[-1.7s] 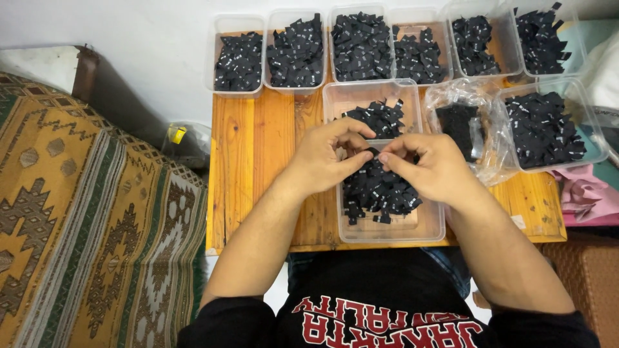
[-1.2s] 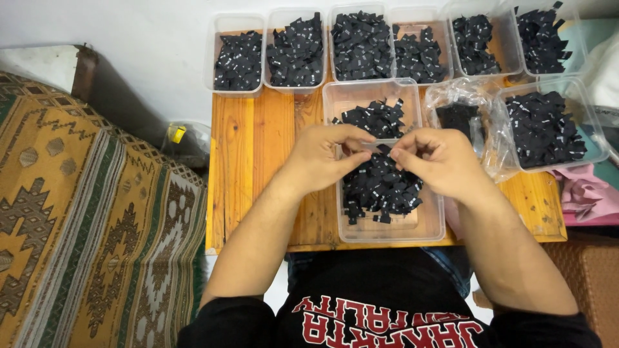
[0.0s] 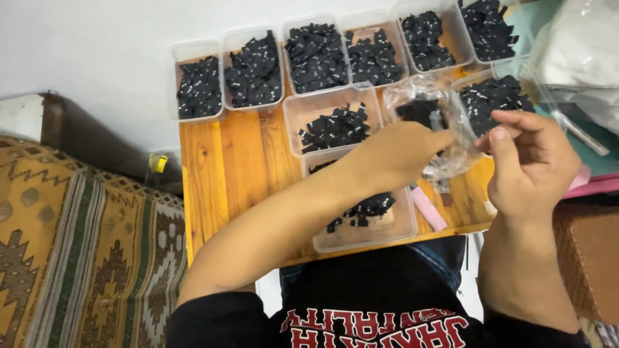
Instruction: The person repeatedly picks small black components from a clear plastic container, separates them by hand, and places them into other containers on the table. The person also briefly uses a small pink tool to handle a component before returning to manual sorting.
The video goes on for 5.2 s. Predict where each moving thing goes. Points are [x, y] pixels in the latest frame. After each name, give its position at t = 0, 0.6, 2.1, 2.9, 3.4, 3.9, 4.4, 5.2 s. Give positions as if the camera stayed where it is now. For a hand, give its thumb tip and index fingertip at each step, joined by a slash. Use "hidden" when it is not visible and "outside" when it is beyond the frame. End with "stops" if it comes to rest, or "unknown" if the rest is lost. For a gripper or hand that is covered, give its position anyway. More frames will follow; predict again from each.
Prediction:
small black fabric label: hidden hidden [334, 166] [347, 139] [343, 150] [349, 134] hidden hidden
left hand: [408, 152]/[435, 157] [412, 131]/[416, 125] [323, 167]/[325, 169] [314, 159]/[314, 157] [322, 152]/[322, 148] [313, 149]/[319, 157] [314, 160]/[306, 161] [317, 162]/[312, 160]
right hand: [499, 126]/[500, 117] [400, 169]/[400, 163] [346, 169]/[343, 165] [353, 141]/[349, 140] [348, 147]/[345, 148] [352, 134]/[349, 138] [349, 135]/[345, 121] [340, 171]/[342, 167]

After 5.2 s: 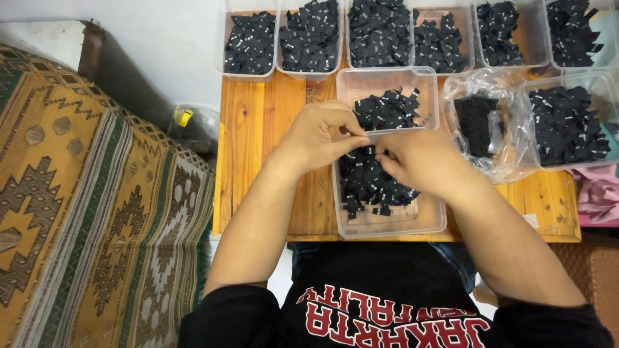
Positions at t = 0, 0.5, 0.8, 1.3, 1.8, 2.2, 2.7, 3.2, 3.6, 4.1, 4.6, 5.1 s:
small black fabric label: hidden hidden hidden hidden hidden hidden hidden [390, 145] [398, 119] hidden hidden hidden
left hand: [370, 142]/[365, 140] [366, 123]/[369, 128] [370, 123]/[370, 126] [369, 122]/[369, 124] [369, 123]/[366, 123] [367, 120]/[363, 120] [367, 120]/[363, 121] [367, 116]/[365, 119] [371, 118]/[366, 120] [360, 109]/[355, 125] [364, 110]/[353, 126] [371, 118]/[362, 125]
right hand: [381, 158]/[383, 154] [397, 116]/[395, 105] [382, 156]/[384, 154] [383, 154]/[383, 150] [403, 124]/[398, 114] [400, 158]/[397, 160] [396, 158]/[398, 155] [394, 159]/[390, 153] [402, 128]/[402, 123] [387, 170]/[383, 165] [383, 174]/[389, 174] [393, 159]/[386, 160]

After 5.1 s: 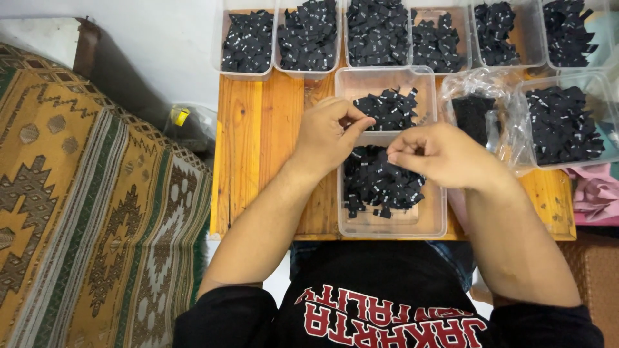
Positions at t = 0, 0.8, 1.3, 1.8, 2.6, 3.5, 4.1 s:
left hand: [373, 116]/[364, 123] [382, 132]/[373, 134] [497, 135]/[463, 135] [471, 150]/[489, 134] [368, 132]/[376, 135] [367, 125]/[373, 125] [364, 129]/[375, 130]
right hand: [394, 157]/[388, 158] [409, 109]/[406, 105] [400, 192]/[398, 181] [432, 192]/[428, 183] [379, 165]/[383, 161] [402, 114]/[405, 110] [375, 163]/[370, 156]

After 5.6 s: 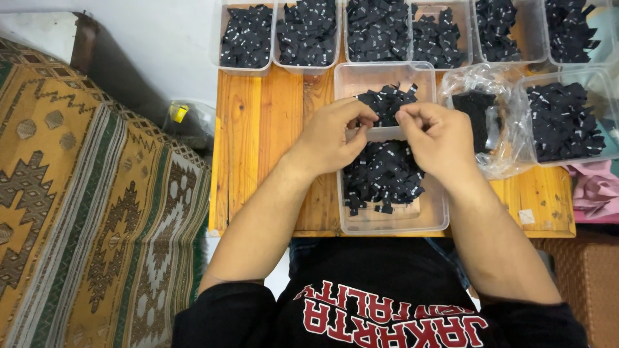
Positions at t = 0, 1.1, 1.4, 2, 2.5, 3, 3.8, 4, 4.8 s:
small black fabric label: hidden hidden hidden [372, 131] [375, 125] [397, 104] hidden hidden hidden
left hand: [365, 128]/[376, 124] [359, 128]/[371, 124] [359, 130]/[370, 132] [370, 139]/[363, 140] [374, 128]/[369, 134] [375, 131]/[372, 132] [351, 129]/[372, 137] stops
right hand: [402, 114]/[398, 112] [371, 165]/[368, 160] [369, 156]/[368, 150] [380, 134]/[377, 133] [385, 127]/[383, 125] [403, 107]/[403, 104] [376, 154]/[370, 147] [376, 151]/[371, 143] [392, 128]/[390, 119]

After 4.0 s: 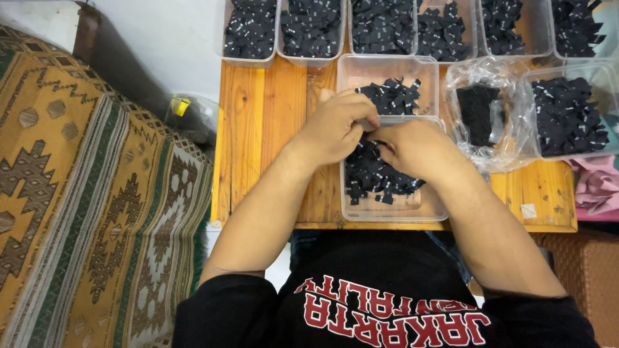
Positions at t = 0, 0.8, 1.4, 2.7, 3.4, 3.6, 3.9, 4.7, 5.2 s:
left hand: [353, 124]/[376, 133] [358, 125]/[380, 131] [356, 126]/[378, 125] [362, 110]/[372, 118] [371, 124]/[365, 124] [371, 123]/[365, 124] [374, 123]/[368, 121] [373, 123]/[368, 124] [356, 123]/[372, 127]
right hand: [378, 146]/[374, 139] [396, 123]/[394, 113] [403, 98]/[410, 89] [384, 119]/[381, 118] [397, 100]/[395, 98] [395, 94]/[393, 91] [384, 120]/[381, 112] [398, 101]/[391, 85] [391, 113]/[385, 115]

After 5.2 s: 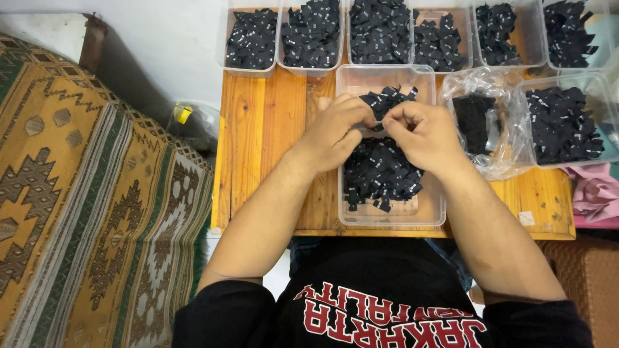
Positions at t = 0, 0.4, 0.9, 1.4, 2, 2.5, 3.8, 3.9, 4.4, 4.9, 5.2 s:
small black fabric label: hidden hidden hidden hidden hidden hidden hidden hidden hidden [379, 145] [390, 122]
left hand: [356, 129]/[372, 133] [354, 126]/[365, 138] [354, 127]/[363, 138] [353, 127]/[363, 139] [360, 135]/[363, 140] [373, 131]/[368, 135] [348, 131]/[372, 117] [350, 131]/[372, 118] [352, 131]/[372, 124] [351, 132]/[371, 126] [352, 131]/[366, 122]
right hand: [390, 120]/[384, 121] [379, 150]/[369, 148] [385, 152]/[385, 144] [381, 161]/[379, 151] [373, 156]/[376, 150] [384, 120]/[382, 139] [391, 122]/[385, 111] [384, 143]/[377, 137] [382, 169]/[387, 158] [380, 149]/[376, 145] [397, 115]/[391, 114]

